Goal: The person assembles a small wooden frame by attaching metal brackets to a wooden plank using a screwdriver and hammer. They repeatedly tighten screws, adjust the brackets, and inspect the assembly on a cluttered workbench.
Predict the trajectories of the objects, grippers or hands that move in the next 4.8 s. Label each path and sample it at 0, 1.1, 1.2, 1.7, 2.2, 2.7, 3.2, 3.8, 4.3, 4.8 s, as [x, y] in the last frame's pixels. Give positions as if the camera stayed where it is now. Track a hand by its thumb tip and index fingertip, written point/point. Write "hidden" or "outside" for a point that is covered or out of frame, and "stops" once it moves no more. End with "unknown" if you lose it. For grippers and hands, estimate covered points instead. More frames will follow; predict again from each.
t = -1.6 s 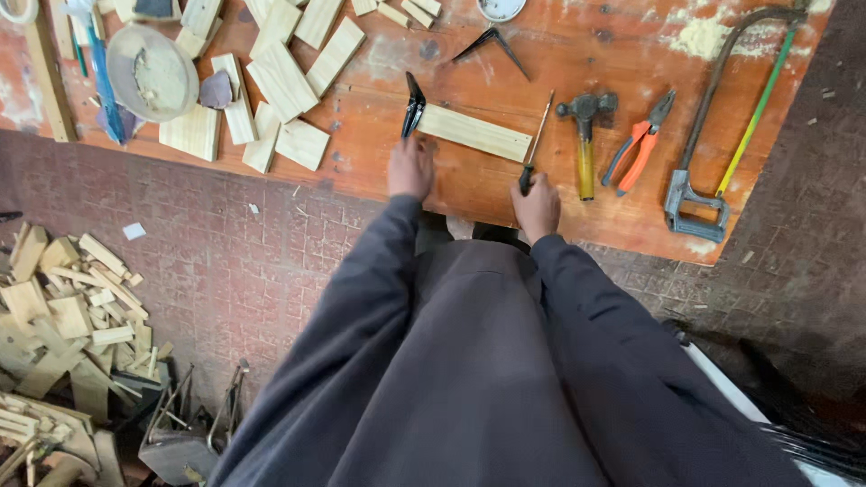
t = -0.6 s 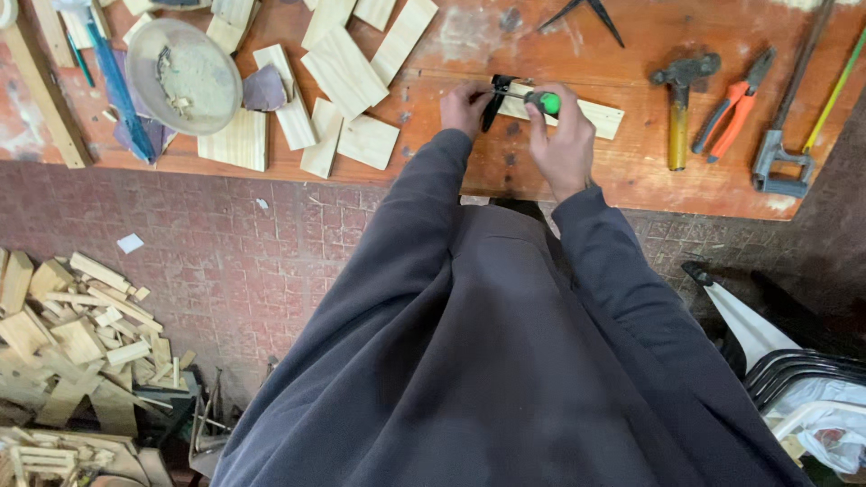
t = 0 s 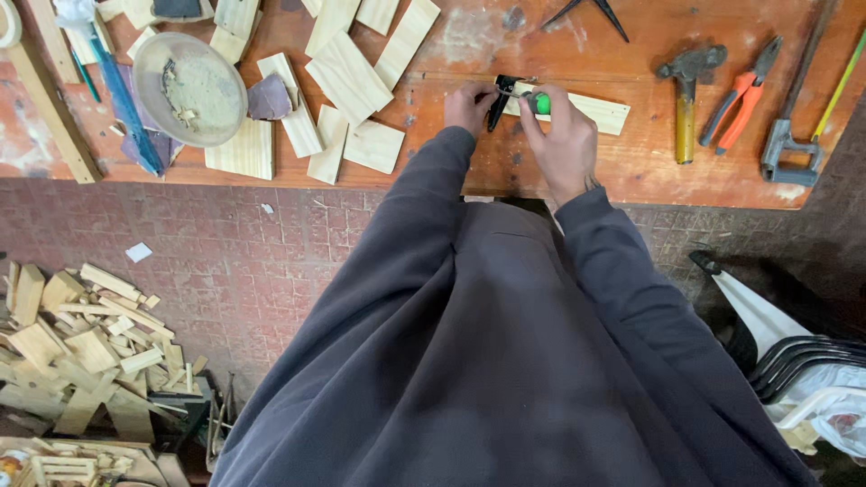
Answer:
green and black screwdriver: [528, 99] [526, 104] [526, 105] [527, 109] [524, 96] [516, 101] [523, 104] [530, 107] [598, 155] [548, 98]
long pale wooden plank with screw holes: [568, 108] [571, 39] [572, 42] [568, 125] [588, 81] [581, 90] stops
right hand: [521, 106]/[535, 95] [520, 107]/[535, 89] [517, 104]/[543, 107] [511, 111]/[546, 134] [536, 101]/[558, 116] [527, 108]/[524, 95] [532, 131]/[516, 123] [551, 126]/[548, 121] [598, 167]/[615, 158] [537, 103]/[549, 89]

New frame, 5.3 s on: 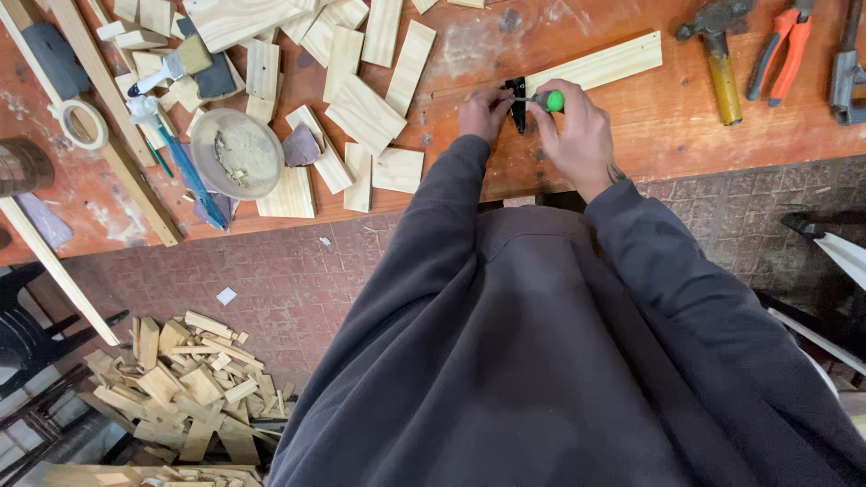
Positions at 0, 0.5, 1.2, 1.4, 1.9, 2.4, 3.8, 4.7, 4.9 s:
green and black screwdriver: [540, 100] [547, 99] [539, 105] [532, 103] [528, 105] [524, 108] [754, 113] [829, 69] [802, 83]
long pale wooden plank with screw holes: [593, 70] [591, 71] [593, 71] [593, 69] [593, 71] [589, 73] [659, 47] [622, 85] [602, 107]
black metal L-bracket: [518, 99] [518, 101] [518, 101] [518, 95] [518, 91] [517, 99] hidden [501, 102] [501, 102]
left hand: [511, 101]/[511, 93] [511, 101]/[510, 96] [512, 101]/[509, 96] [509, 100]/[511, 94] [512, 101]/[512, 97] [510, 96]/[505, 95] outside [580, 101]/[596, 61] [566, 120]/[589, 85]
right hand: [532, 105]/[542, 92] [539, 102]/[552, 90] [531, 106]/[548, 100] [505, 102]/[559, 123] [535, 125]/[528, 126] [548, 132]/[538, 116] [772, 132]/[767, 118] [813, 79]/[837, 60] [782, 89]/[806, 67]

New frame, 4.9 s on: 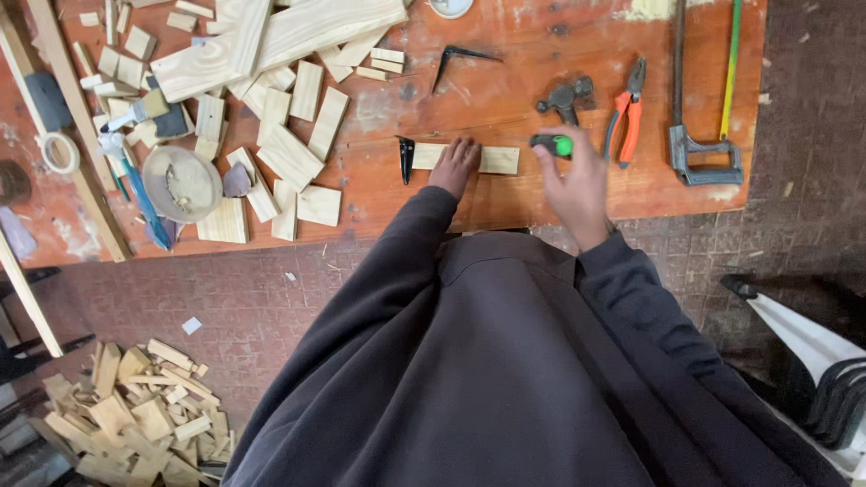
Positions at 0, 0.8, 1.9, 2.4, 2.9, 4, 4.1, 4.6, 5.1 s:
green and black screwdriver: [545, 141] [392, 133] [364, 139] [375, 139] [437, 156] [530, 128] stops
black metal L-bracket: [405, 153] [413, 144] [417, 144] [413, 144] [410, 144] [403, 151] [401, 150] [393, 148] [418, 92]
left hand: [463, 170]/[476, 142] [414, 153]/[409, 146] [416, 155]/[408, 137] [412, 155]/[405, 138] [412, 155]/[404, 143] [405, 168]/[399, 159] [404, 168]/[398, 158] [385, 174]/[367, 159] [406, 123]/[395, 104]
right hand: [534, 144]/[544, 129] [388, 138]/[396, 125] [377, 150]/[378, 140] [394, 159]/[379, 138] [450, 167]/[464, 161] [398, 137]/[412, 147] [400, 138]/[410, 146] outside [441, 94]/[448, 95]

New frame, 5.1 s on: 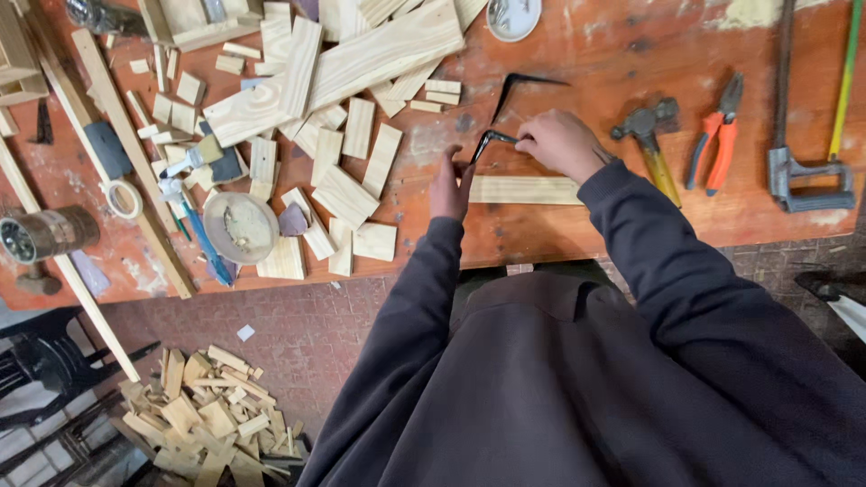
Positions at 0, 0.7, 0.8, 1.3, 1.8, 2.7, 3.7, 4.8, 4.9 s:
long pale wooden plank with screw holes: [525, 191] [525, 191] [525, 191] [532, 194] [527, 202] [386, 53] [400, 47] stops
black metal L-bracket: [487, 138] [511, 73] stops
short pale wooden plank: [299, 68] [299, 68] [299, 68] [299, 68] [299, 68] [299, 68] [294, 53] [515, 193] [527, 191]
left hand: [471, 167]/[460, 148] [489, 107]/[487, 92] [489, 109]/[480, 88] [484, 184]/[484, 177] [483, 221]/[485, 192] [417, 266]/[409, 250] [311, 86]/[287, 75] [489, 197]/[503, 175] [497, 197]/[513, 176]
right hand: [516, 144]/[523, 144] [533, 80]/[551, 80] [527, 67]/[544, 59] [541, 61]/[538, 34] [558, 222]/[553, 191] [431, 59]/[420, 22] [542, 234]/[544, 231] [545, 196]/[550, 187] [558, 192]/[562, 186]

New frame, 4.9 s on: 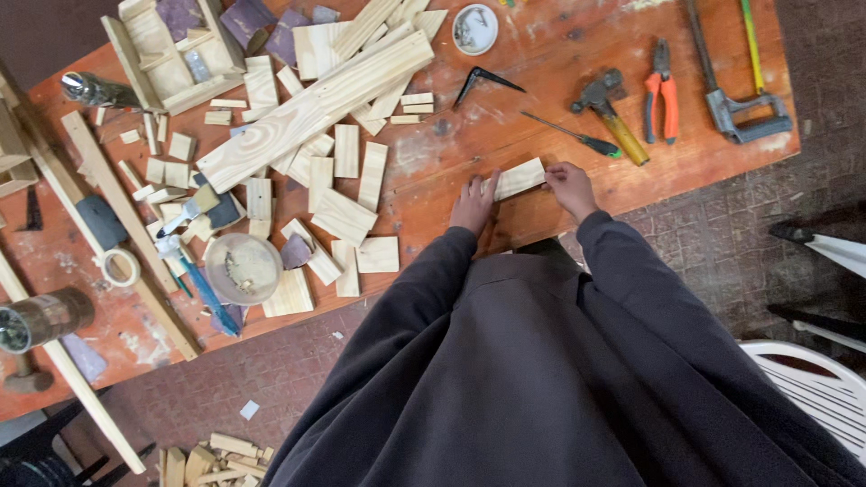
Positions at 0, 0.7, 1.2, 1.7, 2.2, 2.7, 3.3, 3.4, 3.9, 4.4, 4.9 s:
short pale wooden plank: [513, 181] [516, 188] [516, 188] [516, 188] [516, 188] [516, 188] [516, 188] [516, 188] [515, 174] [552, 189] [571, 188]
hammer with yellow handle: [610, 115] [610, 115] [610, 115] [610, 115] [610, 115] [610, 115] [610, 115] [610, 115] [610, 115] [612, 110] [580, 64]
orange-handled pliers: [660, 89] [660, 89] [660, 89] [660, 89] [660, 89] [660, 89] [660, 89] [660, 89] [660, 89] [660, 79] [625, 37]
left hand: [486, 193]/[498, 168] [573, 222]/[589, 218] [464, 333]/[470, 342] [465, 295]/[467, 310] [460, 281]/[519, 249] [458, 253]/[500, 201] [530, 239]/[494, 198] [512, 236]/[491, 200] [508, 200]/[498, 166] [548, 211]/[529, 190] [562, 214]/[552, 189]
right hand: [541, 176]/[543, 171] [574, 213]/[565, 192] [662, 270]/[678, 278] [630, 272]/[627, 265] [745, 203]/[676, 226] [728, 174]/[634, 151] [592, 229]/[611, 161] [595, 230]/[611, 177] [652, 232]/[671, 207] [640, 166]/[634, 124] [601, 122]/[606, 70]

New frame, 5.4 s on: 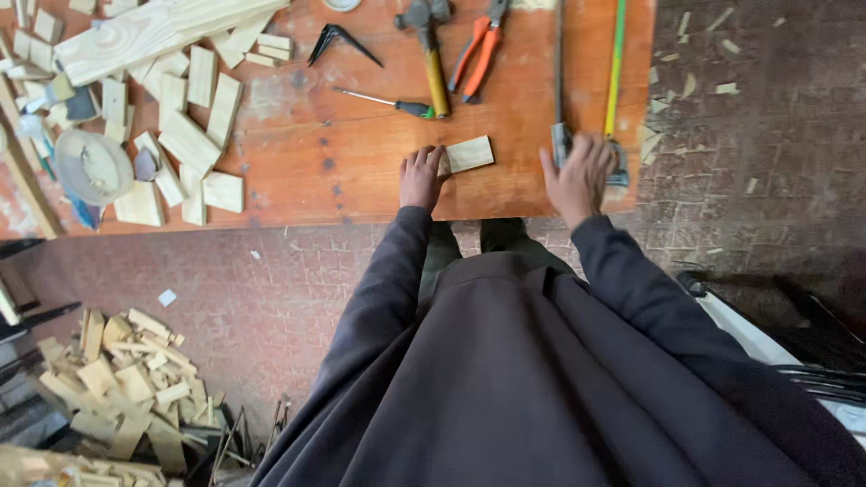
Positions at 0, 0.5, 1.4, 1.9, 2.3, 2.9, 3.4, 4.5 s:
short pale wooden plank: [459, 157] [482, 146] [594, 155] [609, 154] [608, 152] [610, 147] [604, 145] [484, 164]
hacksaw with grey handle and green-yellow blade: [590, 70] [600, 62] [720, 134] [709, 134] [684, 136] [694, 119] [662, 74] [580, 46]
left hand: [447, 177]/[440, 149] [457, 177]/[453, 134] [595, 159]/[582, 128] [640, 114]/[616, 126] [636, 112]/[622, 126] [637, 104]/[621, 126] [637, 103]/[622, 124] [477, 149]/[469, 148]
right hand: [534, 153]/[568, 136] [561, 163]/[590, 167] [733, 213]/[717, 228] [721, 199]/[719, 227] [704, 196]/[697, 216] [708, 166]/[702, 191] [672, 118]/[665, 139] [544, 149]/[564, 146]

